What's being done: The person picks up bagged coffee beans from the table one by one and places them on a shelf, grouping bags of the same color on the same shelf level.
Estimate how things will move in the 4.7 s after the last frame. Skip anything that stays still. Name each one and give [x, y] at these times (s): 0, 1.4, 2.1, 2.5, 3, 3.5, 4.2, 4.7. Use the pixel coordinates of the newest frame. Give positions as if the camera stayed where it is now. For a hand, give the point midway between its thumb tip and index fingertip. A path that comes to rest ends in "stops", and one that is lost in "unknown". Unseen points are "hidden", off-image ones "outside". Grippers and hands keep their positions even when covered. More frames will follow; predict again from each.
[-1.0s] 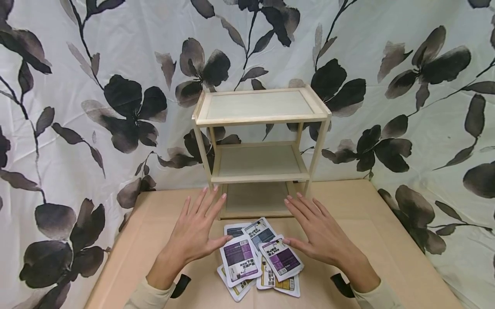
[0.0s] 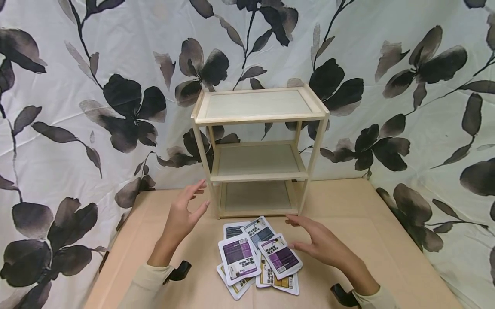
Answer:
purple and white coffee bag: [280, 257] [280, 257] [283, 262] [289, 271] [279, 263] [279, 257] [281, 261] [286, 259]
left hand: [212, 192] [211, 164] stops
right hand: [294, 231] [288, 240] [285, 246] [288, 255] [289, 252] [289, 254] [288, 248] [293, 247]

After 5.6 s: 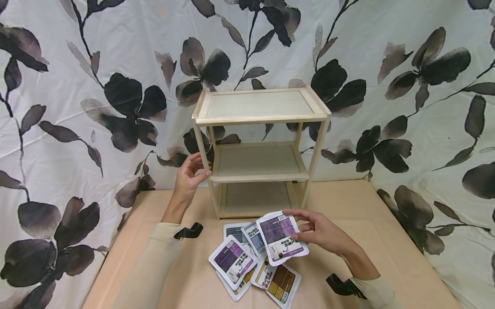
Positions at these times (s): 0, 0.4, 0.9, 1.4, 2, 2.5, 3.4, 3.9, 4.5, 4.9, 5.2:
purple and white coffee bag: [282, 238] [281, 224] [283, 203] [284, 187] [290, 166] [294, 146] [295, 106] [296, 97] [294, 97] [290, 98] [288, 102]
right hand: [295, 226] [297, 212] [301, 193] [304, 177] [310, 157] [315, 138] [319, 98] [318, 87] [314, 88] stops

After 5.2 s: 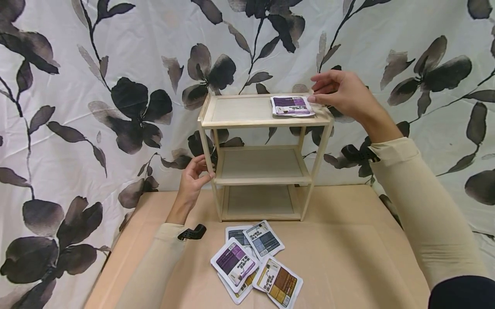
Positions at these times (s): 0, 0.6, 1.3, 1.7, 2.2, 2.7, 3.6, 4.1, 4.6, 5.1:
right hand: [316, 90] [311, 105] [295, 138] [288, 154] [280, 171] [271, 188] [256, 216] [248, 231] [247, 242] [246, 249]

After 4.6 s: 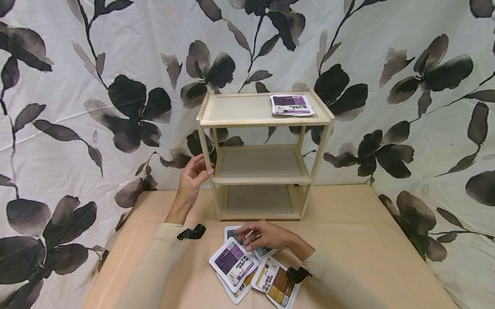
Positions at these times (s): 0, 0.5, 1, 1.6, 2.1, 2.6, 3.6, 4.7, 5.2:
purple and white coffee bag: [234, 264] [234, 264] [232, 266] [231, 268] [238, 262] [242, 254] [248, 229] [251, 200] [252, 179]
right hand: [246, 242] [245, 250] [239, 252] [237, 260] [244, 256] [251, 249] [261, 224] [266, 194] [268, 173]

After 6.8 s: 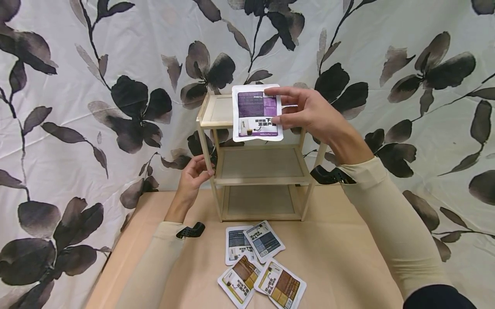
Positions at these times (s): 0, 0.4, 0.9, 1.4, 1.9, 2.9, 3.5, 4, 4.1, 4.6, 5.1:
purple and white coffee bag: [258, 112] [255, 105] [249, 98] [247, 100] [245, 106] stops
right hand: [276, 107] [273, 99] [266, 91] [263, 93] [264, 96] [257, 135] [259, 165] [262, 191] [263, 195] [268, 213] [271, 230]

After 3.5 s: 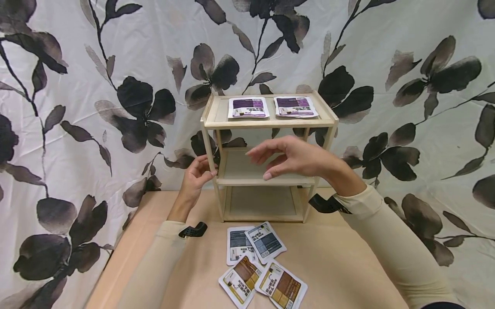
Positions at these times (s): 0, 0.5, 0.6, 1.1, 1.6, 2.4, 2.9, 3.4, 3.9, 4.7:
right hand: [262, 167] [264, 193] [265, 198] [271, 216] [273, 233] [277, 252] [280, 265] [284, 272] [281, 276] [281, 270]

